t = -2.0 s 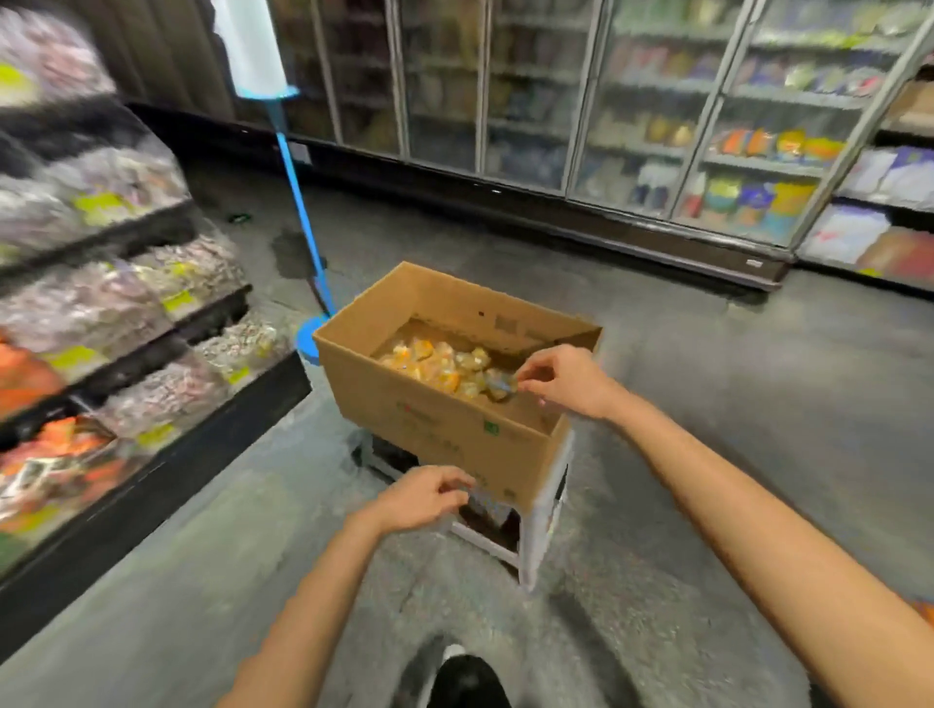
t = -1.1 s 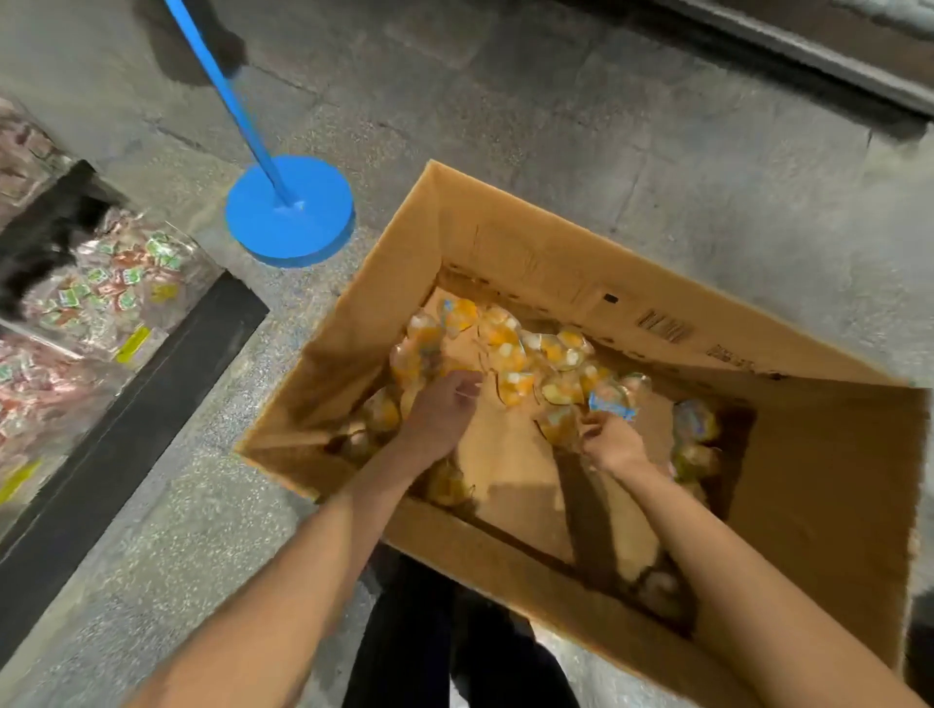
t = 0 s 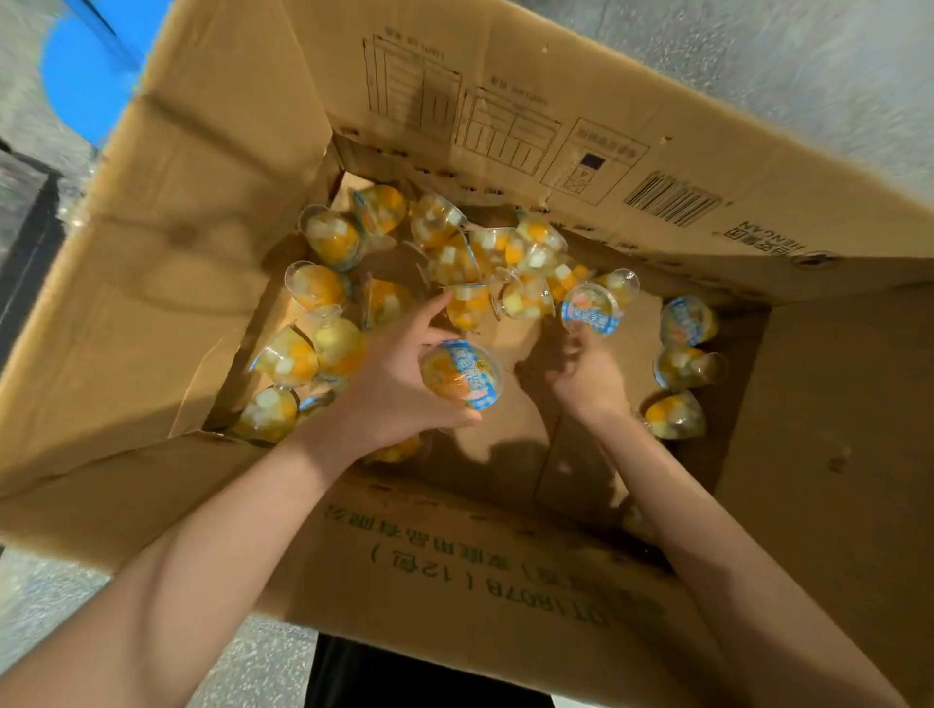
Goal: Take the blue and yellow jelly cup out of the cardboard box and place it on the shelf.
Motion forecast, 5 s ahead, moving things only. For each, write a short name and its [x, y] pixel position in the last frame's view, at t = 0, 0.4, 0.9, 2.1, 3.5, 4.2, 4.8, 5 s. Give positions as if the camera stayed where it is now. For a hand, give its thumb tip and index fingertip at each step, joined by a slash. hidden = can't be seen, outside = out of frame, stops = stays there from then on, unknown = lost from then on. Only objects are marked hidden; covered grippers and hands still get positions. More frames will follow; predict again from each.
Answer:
blue and yellow jelly cup: [460, 375] [455, 372] [684, 415] hidden hidden hidden hidden hidden
blue and yellow jelly cup: [590, 309] [586, 308] [762, 476] hidden hidden outside stops
left hand: [482, 428]/[450, 297] [472, 418]/[455, 291] [691, 488]/[694, 297] unknown
right hand: [549, 376]/[567, 326] [562, 328]/[616, 296] [728, 520]/[760, 446] unknown

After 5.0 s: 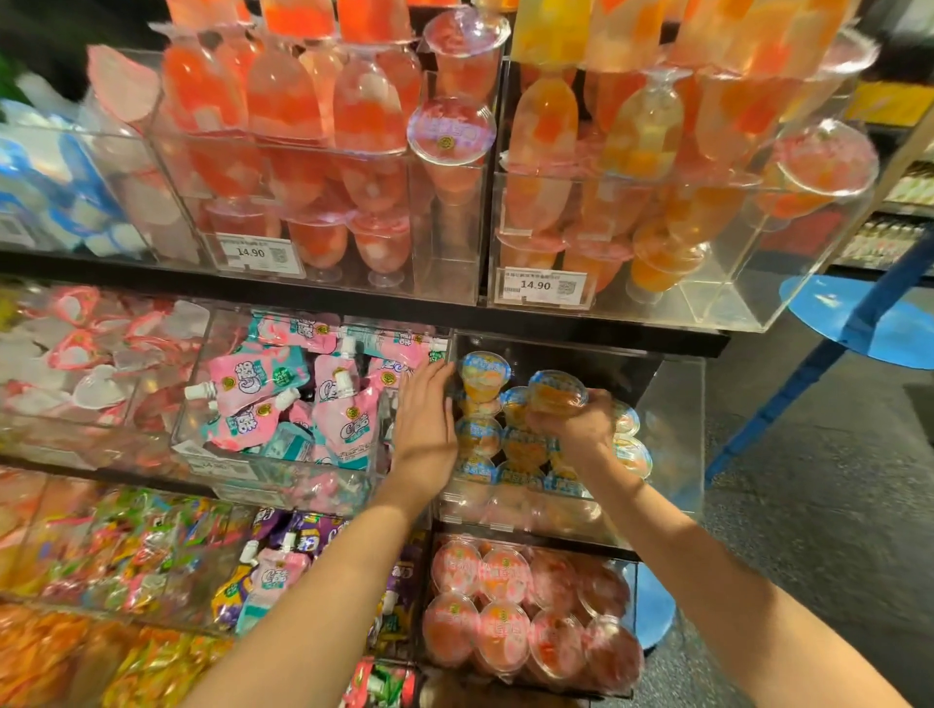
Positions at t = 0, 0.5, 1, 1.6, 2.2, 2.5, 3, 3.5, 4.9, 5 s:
blue and yellow jelly cup: [555, 397] [531, 379] stops
left hand: [447, 397]/[449, 367] [441, 396]/[446, 369] [448, 399]/[447, 370] [352, 481]/[345, 437] outside unknown
right hand: [521, 409]/[565, 398] [503, 400]/[537, 381] [512, 404]/[538, 381] [436, 429]/[435, 435] outside unknown

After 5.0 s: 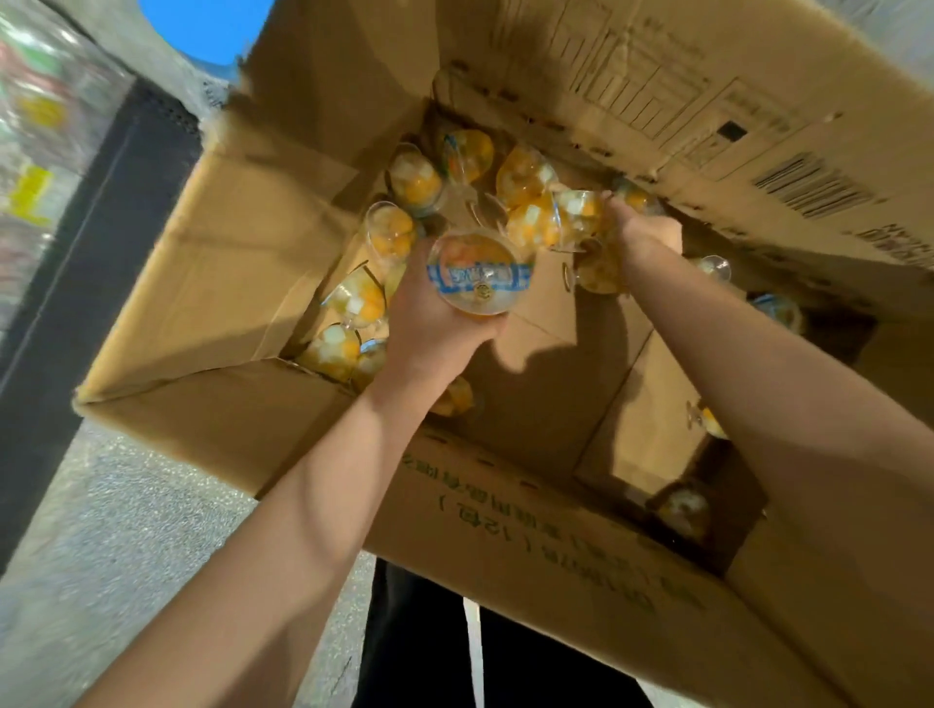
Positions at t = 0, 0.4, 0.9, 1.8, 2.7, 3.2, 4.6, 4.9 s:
blue and yellow jelly cup: [479, 273] [522, 284] outside hidden outside outside outside outside
blue and yellow jelly cup: [632, 201] [680, 274] hidden hidden outside outside outside outside
left hand: [520, 321]/[470, 251] [574, 347]/[532, 275] unknown
right hand: [602, 185]/[620, 220] [635, 313]/[683, 281] unknown

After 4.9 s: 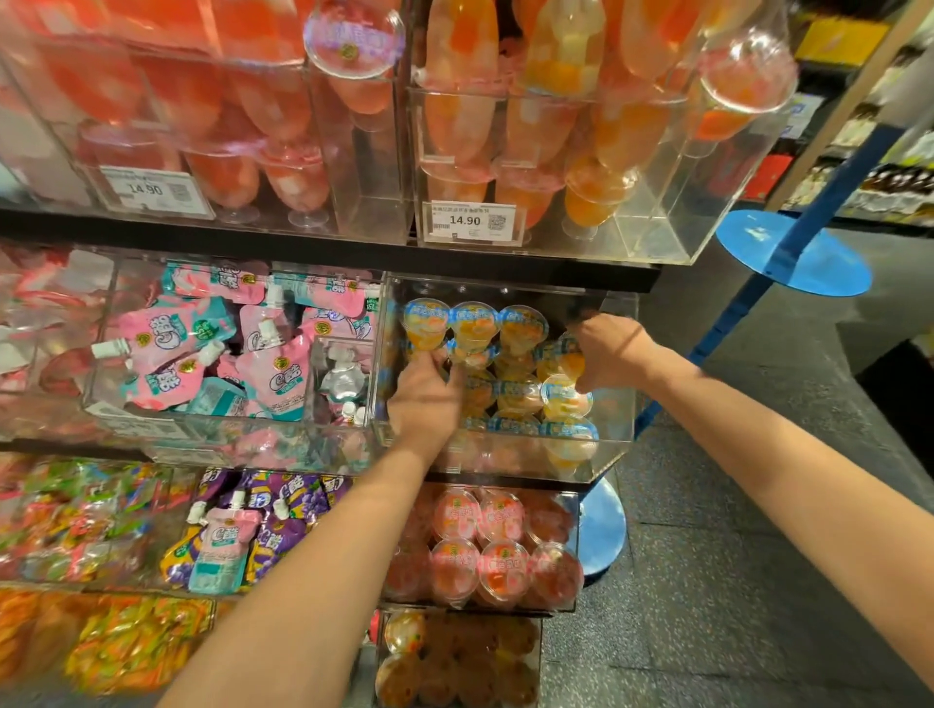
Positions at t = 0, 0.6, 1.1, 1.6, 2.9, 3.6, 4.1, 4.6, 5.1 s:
blue and yellow jelly cup: [562, 359] [562, 330] [573, 332] stops
left hand: [457, 356]/[445, 369] [451, 365]/[426, 365] [437, 383]/[449, 369] outside unknown
right hand: [574, 389]/[575, 345] [570, 356]/[565, 318] [542, 349]/[534, 331] outside unknown

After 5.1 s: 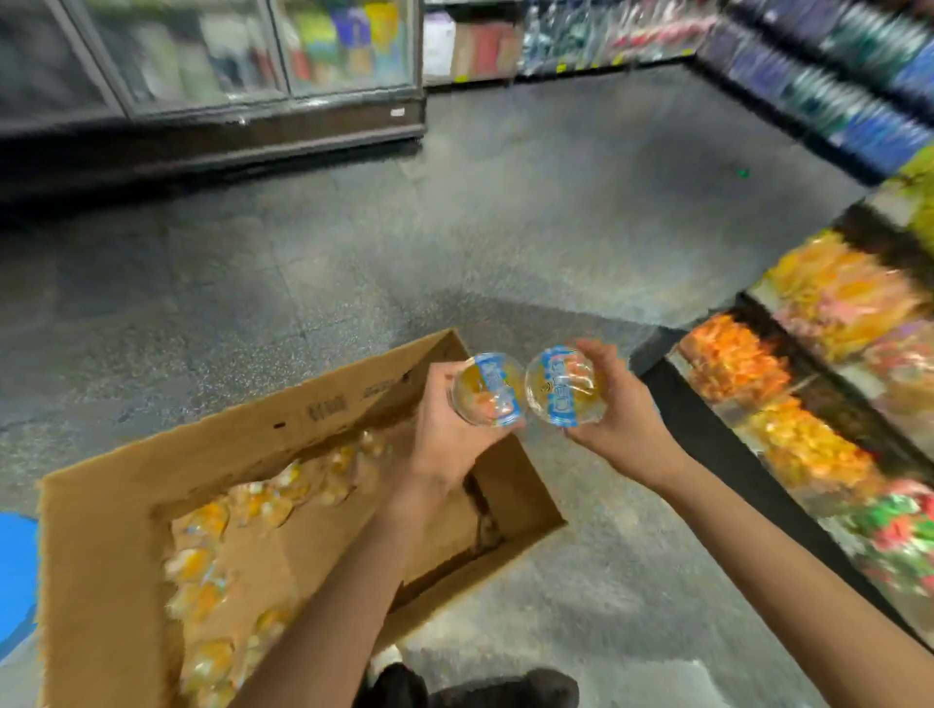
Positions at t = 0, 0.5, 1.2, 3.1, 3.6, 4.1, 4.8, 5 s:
blue and yellow jelly cup: [489, 390] outside outside outside outside outside outside outside
blue and yellow jelly cup: [566, 387] outside outside outside outside outside outside outside
left hand: [524, 430]/[475, 375] outside outside outside outside outside outside outside
right hand: [545, 421]/[564, 348] outside outside outside outside outside outside outside

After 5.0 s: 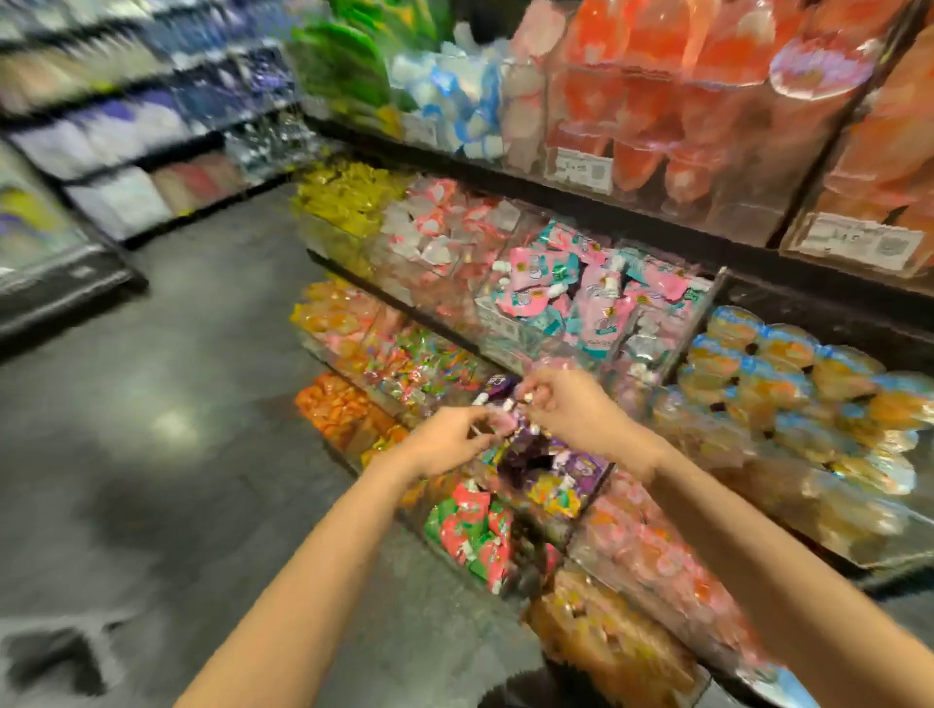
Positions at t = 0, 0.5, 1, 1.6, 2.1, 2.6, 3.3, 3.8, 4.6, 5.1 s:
left hand: [493, 437]/[501, 424] outside outside outside outside outside outside outside outside unknown
right hand: [527, 408]/[522, 400] outside outside outside outside outside outside outside outside outside

